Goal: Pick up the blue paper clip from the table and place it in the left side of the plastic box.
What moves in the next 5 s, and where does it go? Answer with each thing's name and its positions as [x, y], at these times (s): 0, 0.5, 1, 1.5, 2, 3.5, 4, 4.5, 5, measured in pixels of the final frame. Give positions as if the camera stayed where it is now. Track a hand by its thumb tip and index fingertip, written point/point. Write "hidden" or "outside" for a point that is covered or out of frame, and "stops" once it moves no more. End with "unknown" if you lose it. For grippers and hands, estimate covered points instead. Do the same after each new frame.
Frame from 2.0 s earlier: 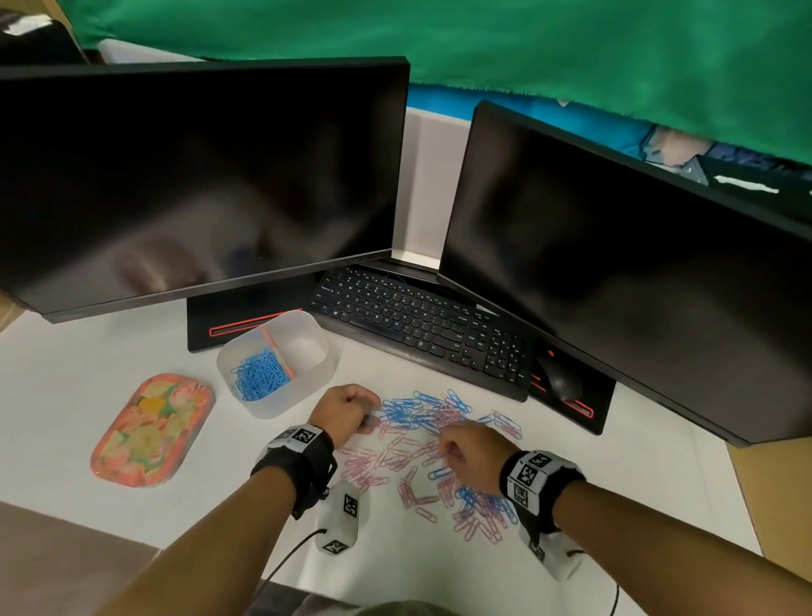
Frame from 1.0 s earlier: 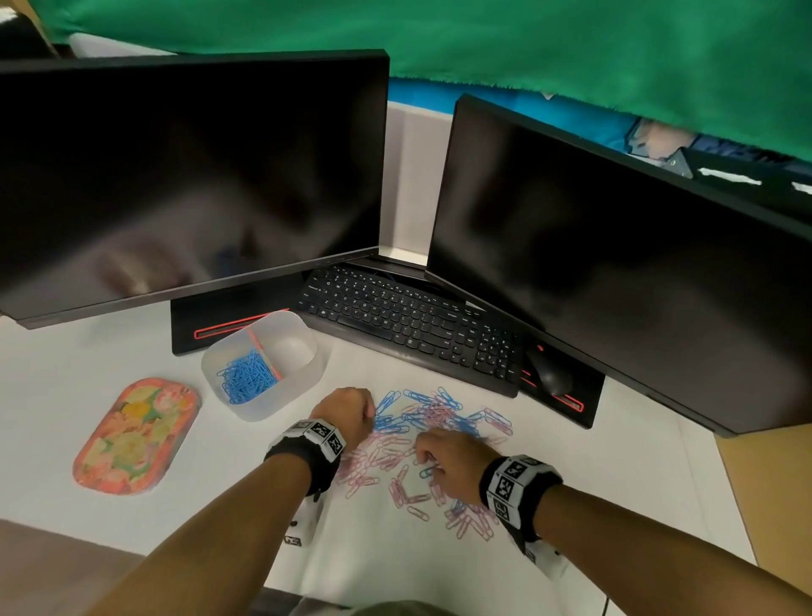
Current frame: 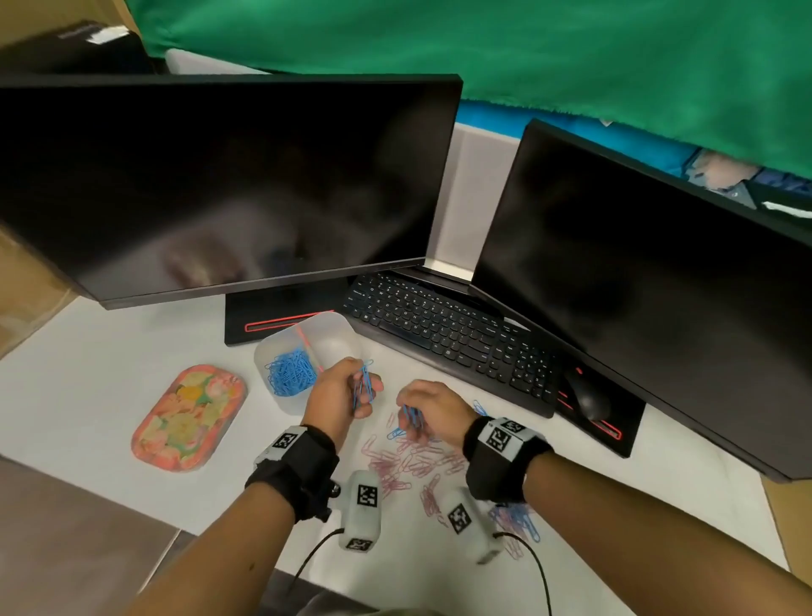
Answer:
bunch of blue paper clips: [364, 381] [284, 377] hidden hidden hidden hidden hidden hidden hidden
bunch of blue paper clips: [412, 415] [355, 379] hidden hidden hidden hidden hidden hidden hidden
left hand: [358, 366]/[361, 380] [278, 352]/[289, 356] [275, 344]/[277, 349] [301, 341]/[315, 340] [393, 421]/[402, 421] [390, 414]/[396, 419] [396, 395]/[393, 413] [403, 426]/[403, 426] [397, 411]/[404, 400]
right hand: [403, 399]/[400, 408] [351, 364]/[335, 366] [295, 344]/[287, 345] [389, 361]/[377, 358] [512, 452]/[496, 456] [542, 483]/[531, 475] [538, 528]/[545, 521] [548, 525]/[540, 511] [524, 469]/[519, 481]

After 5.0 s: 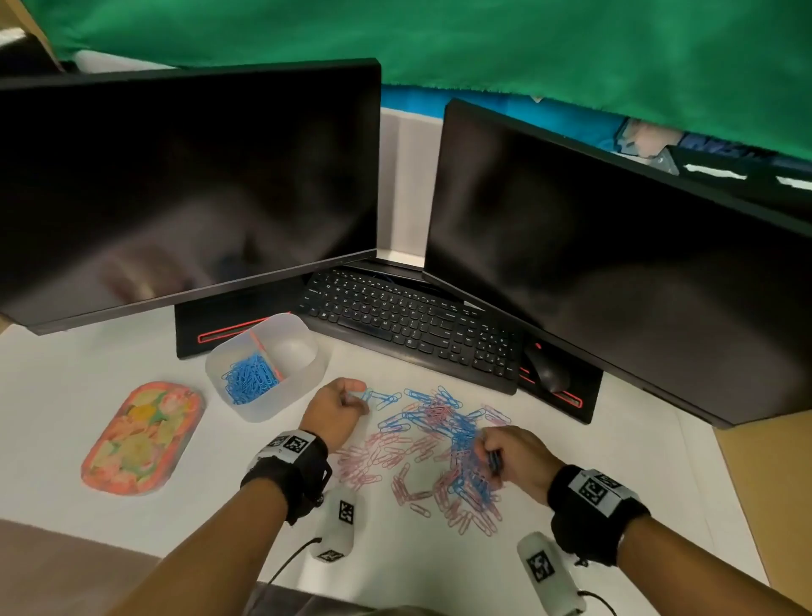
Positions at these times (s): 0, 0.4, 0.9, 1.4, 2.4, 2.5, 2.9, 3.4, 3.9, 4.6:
bunch of blue paper clips: [359, 398] [274, 385] hidden hidden hidden hidden hidden hidden hidden hidden
bunch of blue paper clips: [494, 461] [345, 393] hidden hidden hidden hidden hidden hidden hidden hidden
left hand: [359, 405]/[366, 393] [279, 357]/[287, 361] [209, 328]/[224, 341] [335, 376]/[345, 378] [376, 411]/[388, 413] [376, 410]/[390, 405] [380, 412]/[393, 403] [399, 424]/[399, 421] [390, 424]/[393, 428] [391, 410]/[403, 416]
right hand: [486, 447]/[481, 459] [331, 382]/[321, 382] [265, 344]/[256, 353] [424, 374]/[410, 381] [506, 458]/[496, 455] [505, 465]/[497, 459] [494, 476]/[501, 473] [502, 473]/[498, 468] [504, 483]/[497, 469] [489, 462]/[482, 455]

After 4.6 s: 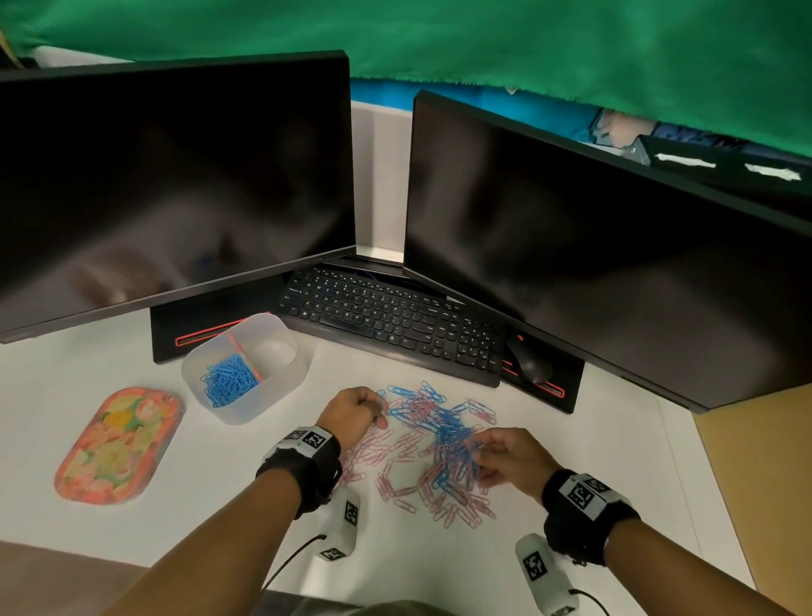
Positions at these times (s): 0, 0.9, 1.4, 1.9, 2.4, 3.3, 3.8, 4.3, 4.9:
bunch of blue paper clips: hidden [299, 382] [231, 371] hidden hidden hidden hidden hidden hidden
left hand: [374, 407]/[387, 413] [281, 349]/[312, 359] [219, 340]/[216, 344] [364, 393]/[373, 382] [361, 401]/[364, 393] [361, 395]/[378, 394] [369, 380]/[376, 376] [368, 388]/[379, 380] [391, 414]/[400, 415]
right hand: [472, 456]/[466, 448] [406, 389]/[399, 374] [465, 419]/[454, 413] [441, 481]/[431, 476] [447, 486]/[449, 487] [477, 469]/[468, 460] [452, 485]/[460, 486] [456, 474]/[457, 473] [473, 454]/[465, 439]

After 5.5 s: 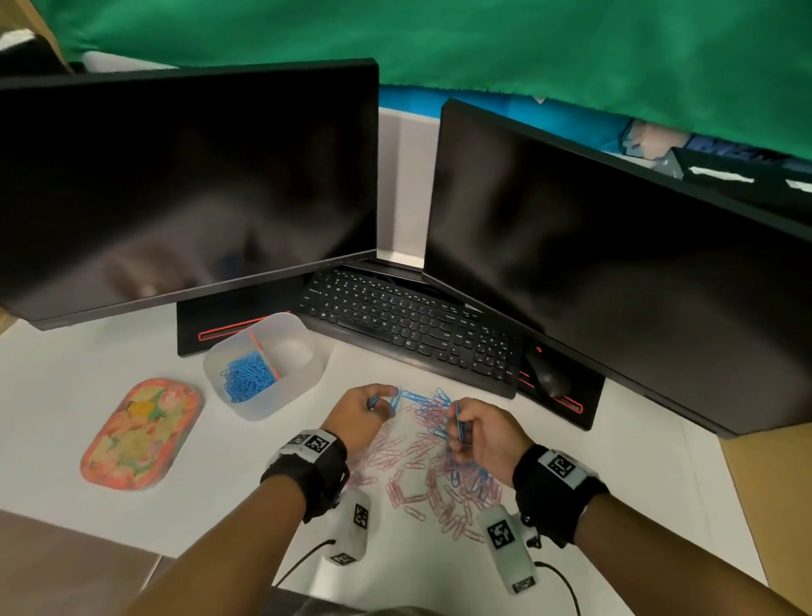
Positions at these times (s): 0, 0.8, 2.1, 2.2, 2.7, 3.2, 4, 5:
bunch of blue paper clips: [374, 403] [222, 373] hidden hidden hidden hidden hidden hidden
bunch of blue paper clips: [461, 429] [266, 358] hidden hidden hidden hidden hidden hidden
bunch of blue paper clips: hidden hidden hidden hidden hidden hidden [467, 435] [504, 434]
left hand: [385, 408]/[400, 395] [218, 343]/[229, 351] [409, 402]/[416, 393] [410, 403]/[413, 396] [387, 405]/[401, 407] [390, 394]/[400, 391] [392, 401]/[393, 397] [445, 408]/[453, 407]
right hand: [460, 420]/[451, 419] [250, 342]/[243, 351] [518, 425]/[505, 420] [508, 423]/[501, 411] [506, 427]/[490, 417] [496, 422]/[492, 427] [475, 442]/[463, 431] [494, 419]/[481, 411]

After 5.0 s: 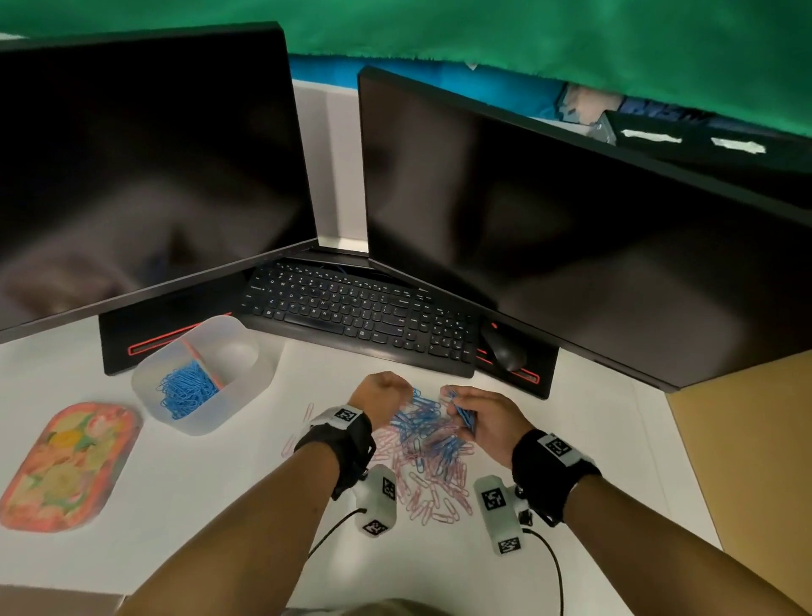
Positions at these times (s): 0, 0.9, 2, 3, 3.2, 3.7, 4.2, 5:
bunch of blue paper clips: [464, 415] [470, 413] [199, 369] hidden hidden hidden hidden hidden
left hand: [405, 396]/[412, 395] [402, 406]/[412, 408] [135, 346]/[155, 357] [375, 419]/[392, 411] [377, 427]/[392, 421] [370, 409]/[388, 414] [360, 400]/[375, 400] [382, 418]/[368, 419]
right hand: [454, 402]/[441, 395] [461, 396]/[449, 399] [180, 354]/[173, 362] [459, 421]/[448, 423] [461, 427]/[447, 429] [423, 426]/[406, 422] [434, 427]/[417, 426] [443, 399]/[435, 407]

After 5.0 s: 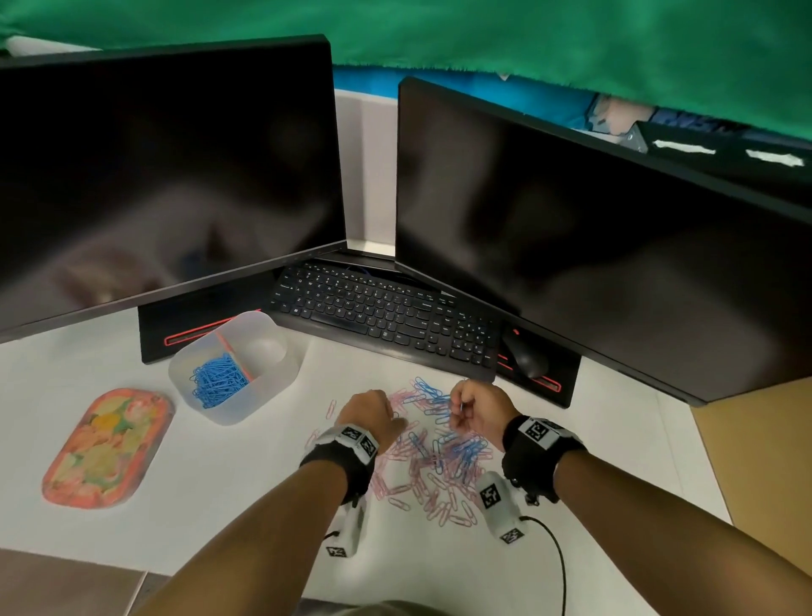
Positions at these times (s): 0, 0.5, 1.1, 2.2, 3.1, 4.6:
left hand: [402, 417]/[389, 418] [383, 412]/[390, 414] [385, 402]/[393, 404] [179, 343]/[193, 350] [367, 404]/[385, 388] [390, 381]/[402, 378]
right hand: [463, 401]/[456, 409] [462, 424]/[451, 428] [464, 439]/[463, 443] [216, 356]/[207, 357] [434, 434]/[428, 439] [459, 409]/[451, 400]

